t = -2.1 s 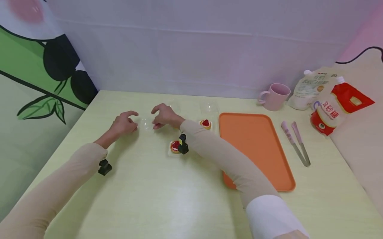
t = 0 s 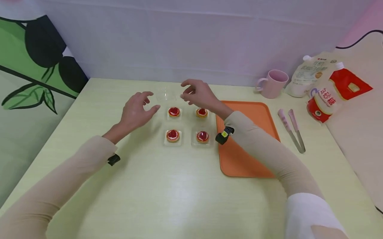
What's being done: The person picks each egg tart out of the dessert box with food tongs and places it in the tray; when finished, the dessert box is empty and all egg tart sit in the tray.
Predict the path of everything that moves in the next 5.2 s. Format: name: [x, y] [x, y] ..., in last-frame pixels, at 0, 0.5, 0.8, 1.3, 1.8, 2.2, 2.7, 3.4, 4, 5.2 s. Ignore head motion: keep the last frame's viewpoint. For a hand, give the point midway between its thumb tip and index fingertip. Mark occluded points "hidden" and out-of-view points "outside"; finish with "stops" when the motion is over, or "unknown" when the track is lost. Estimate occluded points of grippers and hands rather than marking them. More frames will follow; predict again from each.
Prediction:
clear plastic dome lid: [203, 137] [203, 137] [203, 137] [203, 137] [203, 136] [203, 136] [203, 136] [202, 133] [204, 129] [206, 124]
left hand: [151, 101] [183, 121] [193, 132] [196, 137] [195, 136] [196, 136] [196, 135] [195, 134] [195, 133] [197, 124]
right hand: [175, 92] [197, 101] [204, 116] [201, 134] [200, 137] [201, 137] [201, 135] [199, 133] [203, 129] [208, 123]

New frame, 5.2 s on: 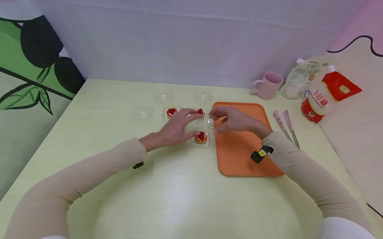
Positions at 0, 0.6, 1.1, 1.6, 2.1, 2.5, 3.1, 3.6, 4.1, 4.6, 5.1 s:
clear plastic dome lid: [205, 124] [200, 117] [194, 112] [178, 101] [156, 101] [145, 111] [139, 125] [136, 129] [136, 131] stops
left hand: [196, 124] [194, 114] [187, 105] [167, 93] [144, 96] [134, 106] [127, 121] [125, 124] stops
right hand: [206, 124] [204, 116] [198, 108] [181, 98] [161, 98] [150, 106] [142, 120] [139, 123] [138, 126] [139, 127] [141, 125]

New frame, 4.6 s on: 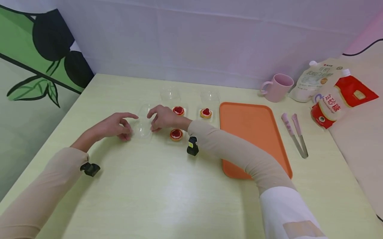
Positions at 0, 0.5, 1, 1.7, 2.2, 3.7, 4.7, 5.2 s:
pink-tipped metal food tongs: [296, 137] [296, 137] [296, 137] [296, 137] hidden [297, 134] [263, 112] [230, 120]
left hand: [130, 125] [131, 123] [127, 121] [144, 112] [170, 132] [172, 135] stops
right hand: [145, 124] [147, 122] [154, 113] [197, 88] [255, 90] [287, 126] [247, 108] [215, 121]

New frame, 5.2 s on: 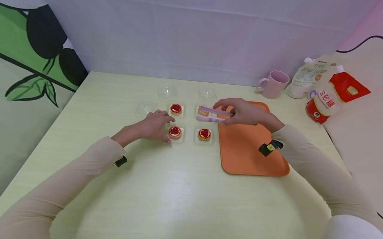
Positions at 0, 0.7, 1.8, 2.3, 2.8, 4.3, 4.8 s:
pink-tipped metal food tongs: [225, 116] [200, 125] [191, 124] [183, 116] [181, 118] [183, 118] [197, 108]
egg tart with red topping: [175, 132] [175, 132] [172, 132] [171, 132] [171, 132] [172, 132] [182, 123]
right hand: [212, 117] [187, 128] [187, 123] [179, 111] [172, 118] [171, 124] [183, 116]

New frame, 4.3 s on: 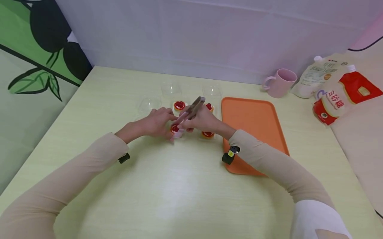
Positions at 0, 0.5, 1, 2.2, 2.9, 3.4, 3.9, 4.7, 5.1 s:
pink-tipped metal food tongs: [187, 116] [201, 107] [242, 92] [258, 102] [258, 96] [241, 90] [212, 84] [195, 89] [192, 92]
egg tart with red topping: [175, 129] [185, 121] [222, 103] [241, 113] stops
left hand: [172, 131] [172, 130] [171, 130] [171, 130] [172, 130] [170, 115] [172, 105] stops
right hand: [175, 122] [187, 113] [224, 97] [243, 104] [240, 98] [224, 94] [196, 89] [183, 95] [181, 97]

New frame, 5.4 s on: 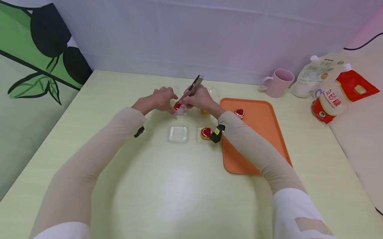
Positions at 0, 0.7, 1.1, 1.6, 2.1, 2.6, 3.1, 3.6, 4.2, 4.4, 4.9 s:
pink-tipped metal food tongs: [189, 94] [190, 93] [201, 89] [232, 88] [259, 89] [275, 98] [274, 103] [273, 103] [276, 102] [277, 101] [277, 95]
egg tart with red topping: [178, 107] [178, 105] [187, 101] [212, 97] [237, 98] [253, 105] [255, 112] stops
right hand: [178, 100] [178, 98] [188, 94] [216, 90] [240, 92] [257, 98] [258, 103] [258, 104] [259, 103] [259, 102] [258, 96]

